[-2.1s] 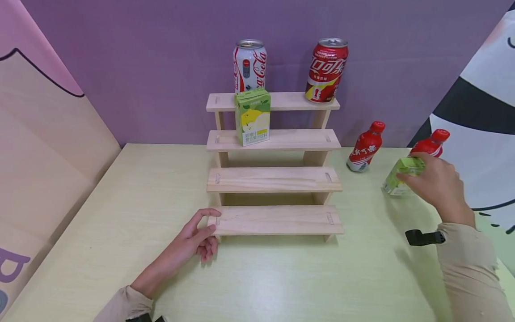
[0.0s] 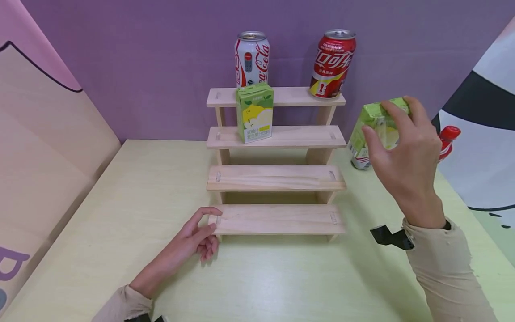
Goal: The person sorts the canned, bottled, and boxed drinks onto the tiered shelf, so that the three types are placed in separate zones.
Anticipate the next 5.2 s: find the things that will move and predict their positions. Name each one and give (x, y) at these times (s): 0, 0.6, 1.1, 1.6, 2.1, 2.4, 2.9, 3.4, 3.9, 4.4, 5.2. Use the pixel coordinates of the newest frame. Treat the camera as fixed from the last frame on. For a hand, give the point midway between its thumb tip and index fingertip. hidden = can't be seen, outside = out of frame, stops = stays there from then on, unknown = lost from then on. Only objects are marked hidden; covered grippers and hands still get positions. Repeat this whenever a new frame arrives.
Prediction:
green juice box: (378, 128) (344, 115) (320, 112) stops
small red drink bottle: (362, 158) (362, 158) (362, 158) (362, 158) (362, 158) (362, 158) (362, 158) (362, 158) (362, 158) (373, 145) (374, 147)
right hand: (378, 118) (346, 102) (321, 100) (322, 111) (331, 121) (348, 119) (376, 116) (381, 125) (380, 134) stops

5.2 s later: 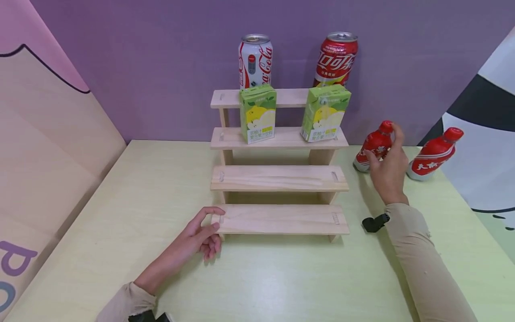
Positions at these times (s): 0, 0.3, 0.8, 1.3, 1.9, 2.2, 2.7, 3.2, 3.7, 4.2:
small red drink bottle: (373, 147) (371, 147) (370, 146) (372, 145) (376, 139) (374, 137) (361, 140) (319, 141) (283, 141) (262, 149)
right hand: (383, 138) (383, 138) (383, 138) (384, 140) (390, 136) (392, 134) (380, 136) (336, 137) (297, 136) (273, 143)

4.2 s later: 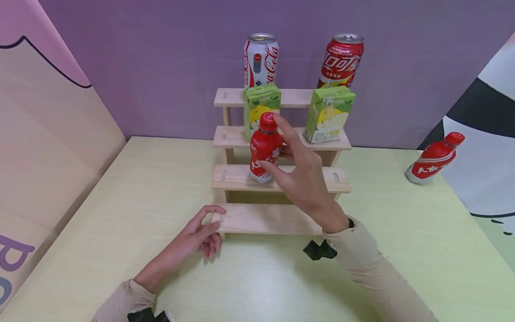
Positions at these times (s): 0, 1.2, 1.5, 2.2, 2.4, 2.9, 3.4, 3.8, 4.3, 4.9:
right hand: (278, 143) (280, 146) (299, 146) (363, 127) (377, 122) (402, 121) (427, 129) (443, 137) (440, 145) (443, 146)

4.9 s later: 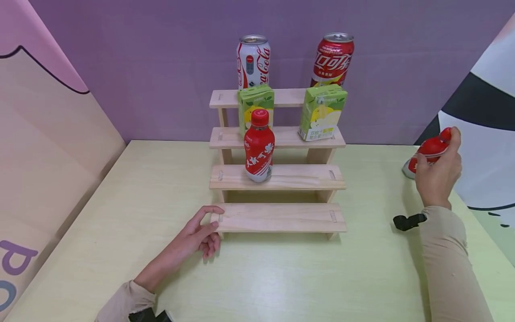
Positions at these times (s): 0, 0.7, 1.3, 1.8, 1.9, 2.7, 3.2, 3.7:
small red drink bottle: (429, 152) (424, 154) (402, 147) (383, 137) (378, 137) (366, 134) (343, 145) hidden
right hand: (437, 141) (434, 140) (408, 136) (390, 129) (386, 130) (377, 130) (361, 139) unknown

